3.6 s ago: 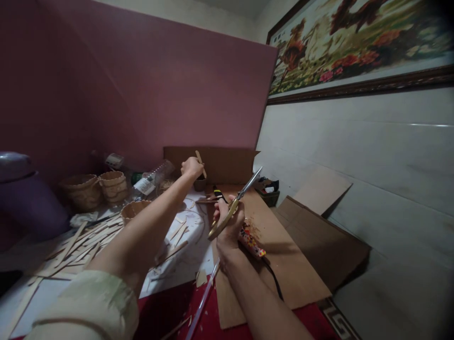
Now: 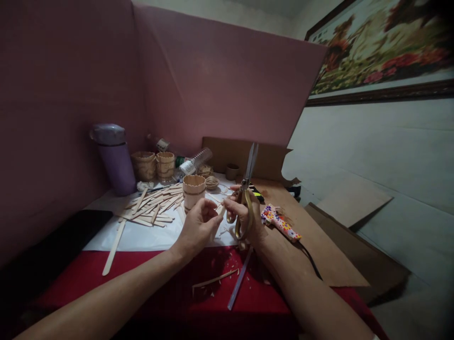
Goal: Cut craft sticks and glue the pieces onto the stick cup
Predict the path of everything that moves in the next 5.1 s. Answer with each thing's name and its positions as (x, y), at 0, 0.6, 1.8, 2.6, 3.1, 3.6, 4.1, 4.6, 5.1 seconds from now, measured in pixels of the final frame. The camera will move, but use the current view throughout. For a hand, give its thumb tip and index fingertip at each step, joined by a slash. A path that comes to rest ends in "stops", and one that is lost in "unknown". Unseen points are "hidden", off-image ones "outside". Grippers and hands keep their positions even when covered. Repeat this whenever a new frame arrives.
craft stick cup: (194, 191) (194, 191) (195, 194) (196, 193) (195, 195) (193, 195) (193, 199) (186, 193) (181, 192)
flat wooden craft stick: (221, 208) (222, 222) (223, 218) (224, 220) (224, 220) (222, 221) stops
left hand: (225, 214)/(216, 211) (214, 204)/(212, 225) (196, 186)/(199, 179) (198, 187)/(185, 166) (205, 194)/(188, 168) (190, 188)/(193, 176) (184, 189)/(196, 180) (181, 179)/(193, 179) (175, 178)/(196, 178)

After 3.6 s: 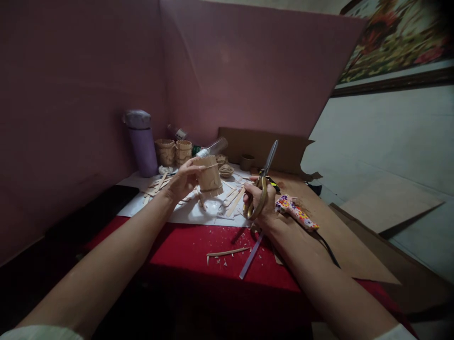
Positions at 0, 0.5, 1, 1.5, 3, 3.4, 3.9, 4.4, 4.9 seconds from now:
craft stick cup: (209, 176) (208, 180) (201, 175) (197, 172) (209, 171) stops
left hand: (206, 168)/(209, 158) (200, 169)/(211, 163) (198, 161)/(208, 163) (193, 159)/(211, 161) (217, 166)/(201, 148) (224, 174)/(208, 150) (222, 174)/(206, 150) (204, 157)/(197, 152) (243, 191)/(235, 206)

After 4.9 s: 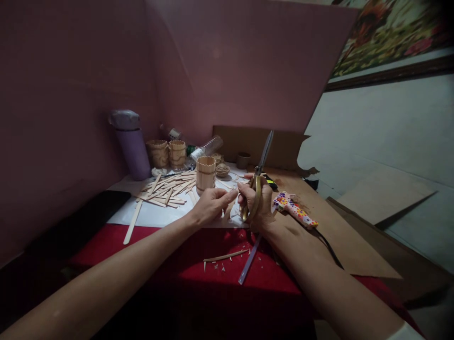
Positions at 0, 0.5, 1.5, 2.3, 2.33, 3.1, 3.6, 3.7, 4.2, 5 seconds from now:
gold-handled scissors: (258, 177) (258, 176) (255, 178) (255, 178) (256, 178) (260, 178) (261, 178) (262, 177) (266, 173) (290, 169)
flat wooden craft stick: (231, 204) (230, 208) (230, 210) (227, 208) (228, 208) (230, 202) (235, 199) (235, 197) (222, 188) hidden
left hand: (239, 191)/(232, 207) (235, 191)/(230, 202) (228, 187)/(220, 205) (242, 200)/(234, 210) (242, 200)/(234, 209) (223, 189)/(221, 194) (237, 199)/(230, 211) (239, 203)/(232, 212) (220, 193)/(218, 197) (216, 193)/(213, 199)
right hand: (238, 181)/(245, 176) (239, 181)/(245, 176) (237, 182)/(243, 177) (237, 181)/(244, 176) (238, 181)/(244, 176) (241, 180)/(248, 177) (242, 178)/(250, 176) (243, 177)/(250, 176) (250, 169)/(256, 170) (271, 162)/(276, 165)

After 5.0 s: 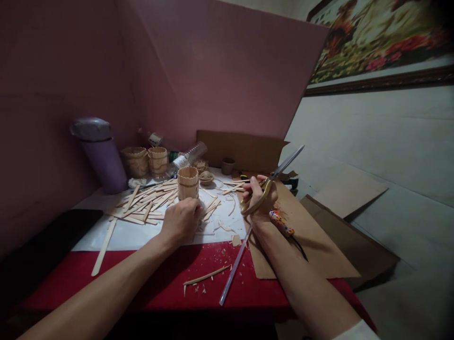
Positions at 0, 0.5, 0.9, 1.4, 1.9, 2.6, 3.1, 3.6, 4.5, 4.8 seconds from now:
gold-handled scissors: (270, 182) (258, 184) (256, 184) (257, 184) (255, 184) (254, 183) (239, 186) (239, 186) (243, 187) (238, 187)
narrow split wooden strip: (207, 276) (207, 276) (207, 276) (207, 276) (207, 276) (217, 273) (214, 202) (219, 206) (218, 202) (216, 201)
left hand: (199, 207)/(197, 212) (215, 224)/(212, 230) (206, 219)/(210, 221) (178, 221)/(185, 227) (182, 219)/(186, 224) (211, 277)/(207, 277) (223, 196)/(216, 195) (223, 203)/(220, 209) (223, 206)/(218, 214) (223, 204)/(216, 211)
right hand: (252, 176)/(257, 178) (242, 181)/(247, 182) (240, 182)/(245, 182) (241, 182)/(247, 182) (240, 184)/(246, 183) (239, 184)/(244, 183) (223, 189)/(228, 185) (220, 194)/(228, 182) (223, 190)/(231, 183) (218, 192)/(228, 186)

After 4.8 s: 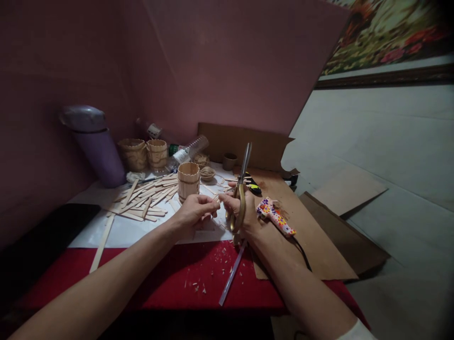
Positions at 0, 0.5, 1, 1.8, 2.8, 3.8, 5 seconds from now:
gold-handled scissors: (240, 186) (245, 187) (247, 185) (216, 199) (221, 198) (217, 198) hidden
narrow split wooden strip: (217, 199) (218, 198) (218, 198) (204, 179) (208, 178) (204, 178) (201, 177)
left hand: (225, 203)/(217, 210) (222, 201)/(214, 208) (221, 202)/(214, 208) (207, 181)/(199, 189) (212, 182)/(206, 193) (205, 179)/(199, 188) (206, 178)/(197, 187)
right hand: (220, 192)/(230, 184) (227, 184)/(234, 184) (231, 181)/(236, 183) (216, 203)/(205, 202) (214, 198)/(212, 205) (214, 199)/(205, 202) unknown

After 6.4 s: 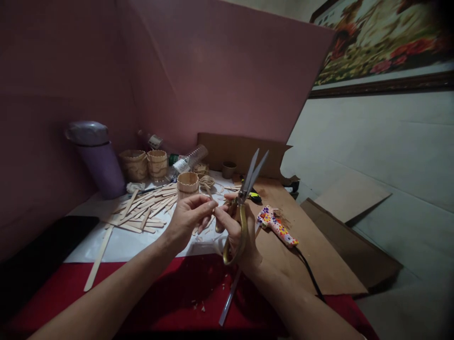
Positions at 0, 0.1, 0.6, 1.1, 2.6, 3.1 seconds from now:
gold-handled scissors: (242, 201) (234, 204) (211, 214) stops
narrow split wooden strip: (211, 199) (206, 195) (195, 181) (193, 183) (203, 183) (197, 183)
left hand: (217, 200)/(213, 210) (212, 195)/(207, 205) (202, 187)/(197, 195) (199, 188)/(191, 196) (206, 189)/(199, 200) (203, 187)/(196, 198)
right hand: (217, 205)/(225, 197) (216, 204)/(219, 199) (206, 221)/(199, 219) (203, 223)/(197, 221) (194, 221)/(202, 224) (206, 222)/(198, 220)

